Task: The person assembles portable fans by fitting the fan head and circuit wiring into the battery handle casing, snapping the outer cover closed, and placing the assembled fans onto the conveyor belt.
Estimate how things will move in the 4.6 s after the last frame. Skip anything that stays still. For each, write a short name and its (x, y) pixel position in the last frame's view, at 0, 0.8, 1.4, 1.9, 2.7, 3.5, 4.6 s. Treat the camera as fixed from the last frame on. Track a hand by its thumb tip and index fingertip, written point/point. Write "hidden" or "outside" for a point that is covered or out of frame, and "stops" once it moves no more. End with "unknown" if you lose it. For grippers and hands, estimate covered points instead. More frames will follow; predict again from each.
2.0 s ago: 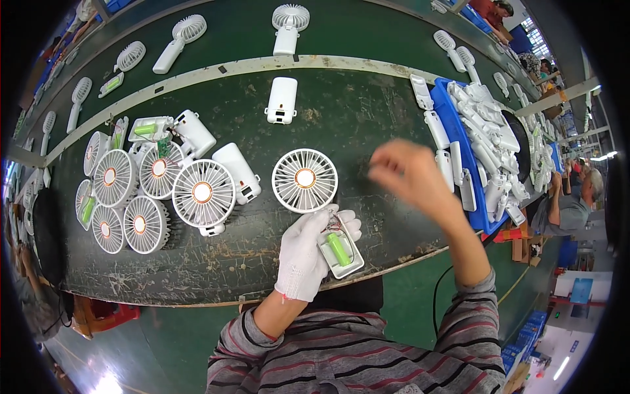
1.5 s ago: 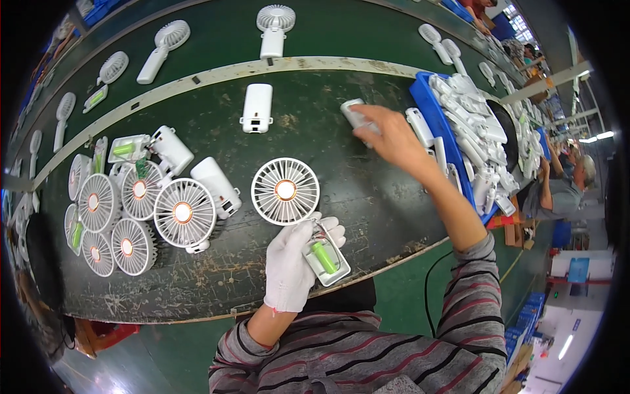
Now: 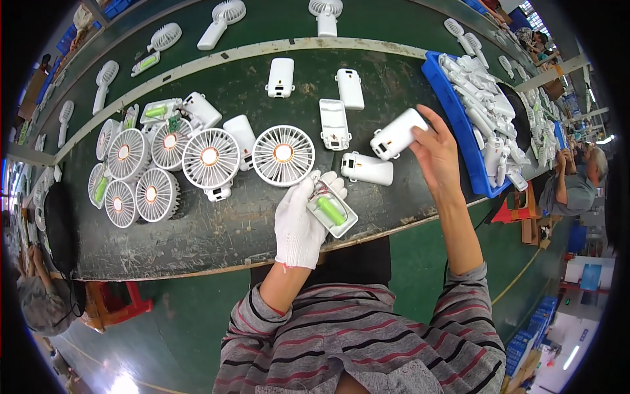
white handheld fan: (303, 179) (325, 162) (336, 160) (343, 171) (342, 160) (301, 15) (335, 12)
round white fan head: (165, 36) (165, 36) (165, 36) (165, 36) (165, 36) (165, 36) (261, 123)
handle casing with green battery: (146, 64) (146, 64) (146, 64) (146, 64) (146, 64) (146, 64) (205, 101)
white handle cover: (399, 134) (389, 165) (361, 180) (368, 198) (369, 200) (296, 27) (332, 23)
left hand: (305, 180)/(317, 174) (322, 162)/(335, 154) (342, 163)/(346, 157) (349, 190)/(353, 165) (338, 190)/(342, 161) (323, 170)/(331, 155) (271, 168)/(271, 151)
right hand: (412, 132)/(415, 108) (388, 190)/(390, 150) (355, 204)/(351, 169) (352, 227)/(354, 223) (371, 185)/(338, 206) (298, 9)/(298, 9) (282, 112)/(277, 114)

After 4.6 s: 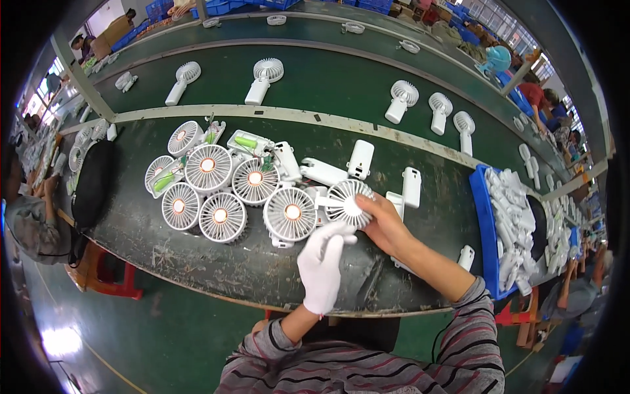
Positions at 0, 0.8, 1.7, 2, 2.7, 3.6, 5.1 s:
round white fan head: (349, 203) (416, 239) (444, 247) (447, 253) (445, 284) (431, 257) (382, 231)
handle casing with green battery: (323, 172) (384, 197) (375, 260) (389, 264) (389, 267) (398, 303) (388, 292)
left hand: (338, 238)/(341, 224) (354, 197)/(360, 171) (346, 259)/(350, 239) (369, 267)/(371, 239) (386, 261)/(385, 257) (389, 292)/(400, 282) (376, 257)/(386, 260)
right hand: (359, 194)/(350, 193) (405, 253)/(414, 227) (438, 245)/(443, 219) (440, 253)/(450, 217) (436, 297)/(443, 244) (421, 256)/(416, 230) (389, 279)/(394, 276)

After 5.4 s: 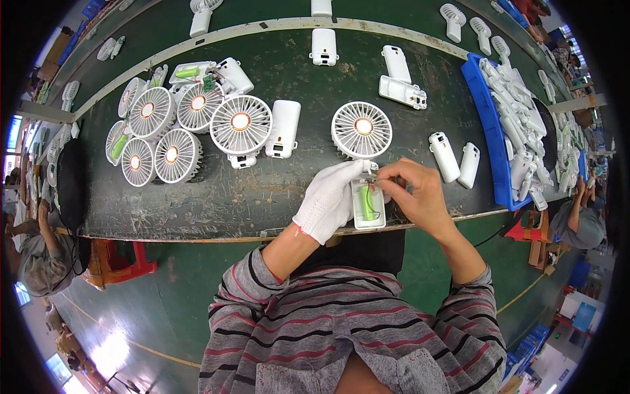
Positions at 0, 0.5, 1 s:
right hand: (381, 186)/(383, 180) (384, 171)/(382, 166) (385, 175)/(383, 172)

